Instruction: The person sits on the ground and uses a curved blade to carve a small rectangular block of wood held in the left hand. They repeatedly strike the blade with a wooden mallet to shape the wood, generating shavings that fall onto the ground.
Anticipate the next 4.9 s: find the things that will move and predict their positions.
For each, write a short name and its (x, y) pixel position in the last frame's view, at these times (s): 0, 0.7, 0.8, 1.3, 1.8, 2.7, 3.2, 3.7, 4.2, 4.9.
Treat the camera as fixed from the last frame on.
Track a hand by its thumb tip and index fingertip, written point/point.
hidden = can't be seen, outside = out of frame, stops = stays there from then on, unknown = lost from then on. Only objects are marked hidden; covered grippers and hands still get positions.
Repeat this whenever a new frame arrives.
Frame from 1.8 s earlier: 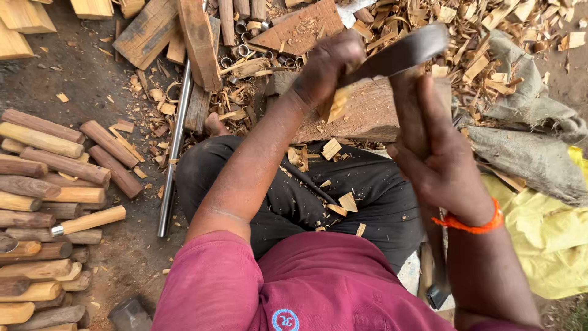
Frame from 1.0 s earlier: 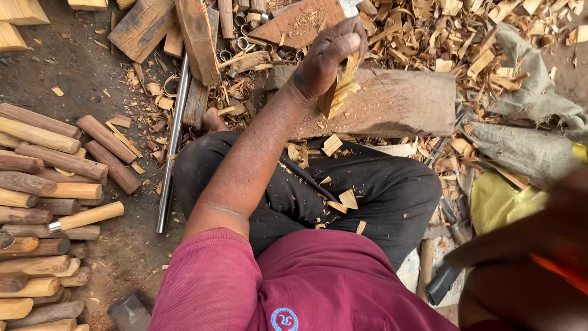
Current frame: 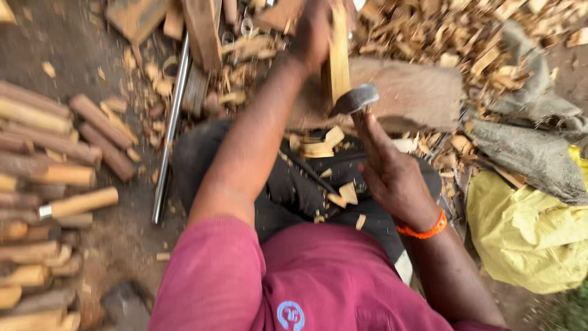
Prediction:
small rectangular wood block: (353, 68) (353, 67) (354, 64) (354, 73) (332, 62) (336, 82) (337, 87) (321, 101) (315, 98) (314, 136)
adze with curved blade and wooden handle: (369, 138) (393, 126) (402, 134) (508, 126) (372, 150) (524, 144) (517, 141) (394, 132) (409, 122) (424, 173)
right hand: (372, 167)/(379, 114) (387, 159)/(408, 101) (395, 165)/(410, 110) (436, 169)/(474, 114) (363, 165)/(376, 121) (443, 167)/(471, 126) (430, 164)/(491, 98) (376, 158)/(410, 99) (388, 137)/(435, 77) (403, 188)/(436, 147)

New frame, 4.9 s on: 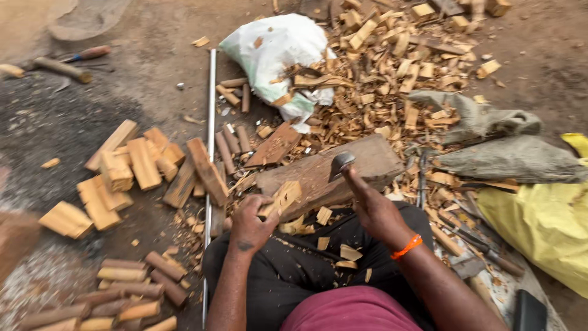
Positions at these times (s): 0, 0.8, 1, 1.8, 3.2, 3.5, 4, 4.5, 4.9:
small rectangular wood block: (281, 200) (238, 194) (247, 210) (262, 186) (283, 159) stops
adze with curved blade and wooden handle: (358, 188) (367, 188) (364, 192) (370, 179) (361, 131) (328, 154) (339, 155) (321, 157) (354, 129)
left hand: (275, 210)/(268, 197) (304, 194)/(298, 176) (298, 205)/(295, 192) (259, 188)/(257, 181) (277, 141)/(291, 145) stops
right hand: (354, 206)/(352, 169) (364, 207)/(363, 170) (358, 206)/(358, 168) (365, 196)/(370, 158) (340, 168)/(349, 119) (344, 171)/(344, 126) (360, 188)/(356, 148) (331, 179)/(322, 139) (330, 168)/(325, 120)

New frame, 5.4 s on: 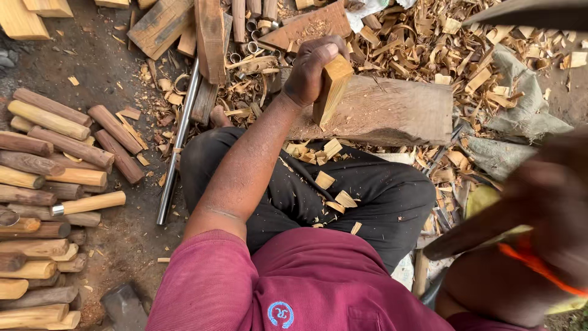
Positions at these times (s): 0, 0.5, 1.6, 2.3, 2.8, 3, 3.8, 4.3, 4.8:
small rectangular wood block: (332, 89) (335, 89) (333, 88) (336, 80) (333, 84) (335, 82) (339, 76) stops
adze with curved blade and wooden handle: (524, 202) (517, 222) (509, 222) (393, 126) (484, 214) (372, 136) (376, 141) (390, 129) (357, 141)
left hand: (329, 52)/(342, 62) (335, 53)/(346, 65) (332, 51)/(344, 62) (332, 51)/(346, 58) (330, 47)/(343, 54) (332, 45)/(342, 56) (346, 47)/(354, 40) (333, 38)/(346, 53) (326, 41)/(336, 47)
right hand: (502, 149)/(512, 138) (505, 187)/outside (499, 181)/(586, 113) (391, 157)/(415, 97) (448, 177)/(521, 104) (372, 163)/(389, 117) (373, 172)/(384, 121) (389, 160)/(417, 112) (360, 161)/(371, 110)

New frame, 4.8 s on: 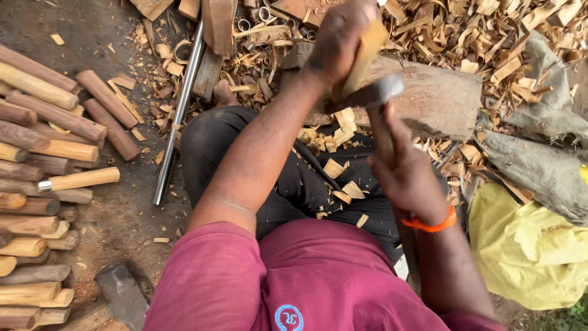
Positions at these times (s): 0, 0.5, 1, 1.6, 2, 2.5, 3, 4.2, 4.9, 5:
small rectangular wood block: (362, 59) (330, 51) (338, 53) (343, 50) (342, 48) (340, 44) (347, 49) (345, 48) (345, 59) (350, 63)
adze with curved blade and wooden handle: (382, 138) (419, 135) (419, 131) (426, 136) (429, 115) (379, 135) (374, 131) (412, 194) (397, 151) (468, 169)
left hand: (355, 14)/(364, 22) outside/(349, 2) (360, 6)/outside outside outside/(372, 5) outside (359, 6)/(365, 11) outside/(379, 9) (351, 11)/(375, 21) (353, 17)/(377, 28)
right hand: (382, 160)/(405, 105) (397, 149)/(433, 108) (336, 137)/(344, 118) (415, 142)/(446, 112) (401, 160)/(442, 114) (367, 172)/(386, 135) (364, 172)/(382, 135) (403, 309)/(404, 287) (383, 186)/(413, 128) (416, 201)/(453, 148)

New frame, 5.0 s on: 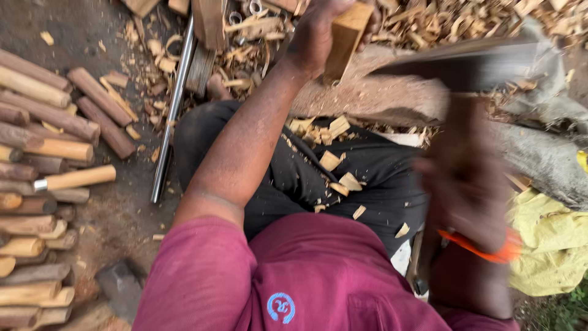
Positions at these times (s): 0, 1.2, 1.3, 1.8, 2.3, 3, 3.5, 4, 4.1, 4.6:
small rectangular wood block: (345, 42) (348, 50) (349, 48) (355, 53) (359, 61) (353, 60) (352, 62) (355, 58) (358, 52) (344, 43)
adze with curved blade and wooden handle: (459, 133) (576, 160) (549, 147) (439, 119) (451, 121) (569, 161) (478, 130) (404, 132) (416, 131) (372, 122)
left hand: outside/(370, 7) (365, 21)/(368, 20) (353, 5)/(368, 12) (363, 28)/(377, 26) (366, 38)/(378, 44) (362, 29)/(378, 33) (361, 31)/(375, 33) (358, 24)/(379, 25) (356, 25)/(377, 25) (338, 1)/(357, 11)
right hand: (412, 168)/(445, 114) (509, 183)/outside (485, 180)/outside (425, 158)/(454, 122) (431, 168)/(492, 101) (468, 189)/(553, 132) (435, 178)/(494, 122) (392, 163)/(426, 102) (407, 174)/(443, 121) (368, 148)/(389, 90)

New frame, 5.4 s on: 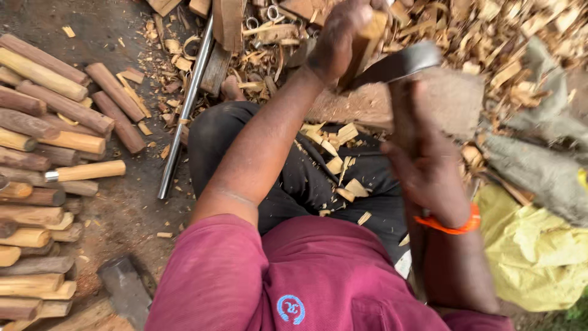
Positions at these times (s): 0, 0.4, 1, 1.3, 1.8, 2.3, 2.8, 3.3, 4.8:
adze with curved blade and wooden handle: (406, 120) (416, 123) (391, 123) (587, 159) (551, 213) (548, 228) outside (494, 119) (381, 112)
left hand: (361, 15)/(380, 18) (362, 15)/(382, 16) (365, 3)/(377, 10) (370, 9)/(384, 23) (371, 20)/(386, 34) (373, 19)/(386, 31) (370, 15)/(383, 29) (368, 15)/(380, 27) outside/(371, 7)
right hand: (402, 155)/(418, 142) (393, 150)/(418, 106) (386, 151)/(412, 94) (494, 176)/(579, 129) (536, 172)/(554, 170) (536, 193)/outside (517, 187)/outside (462, 168)/(511, 116) (374, 131)/(396, 75)

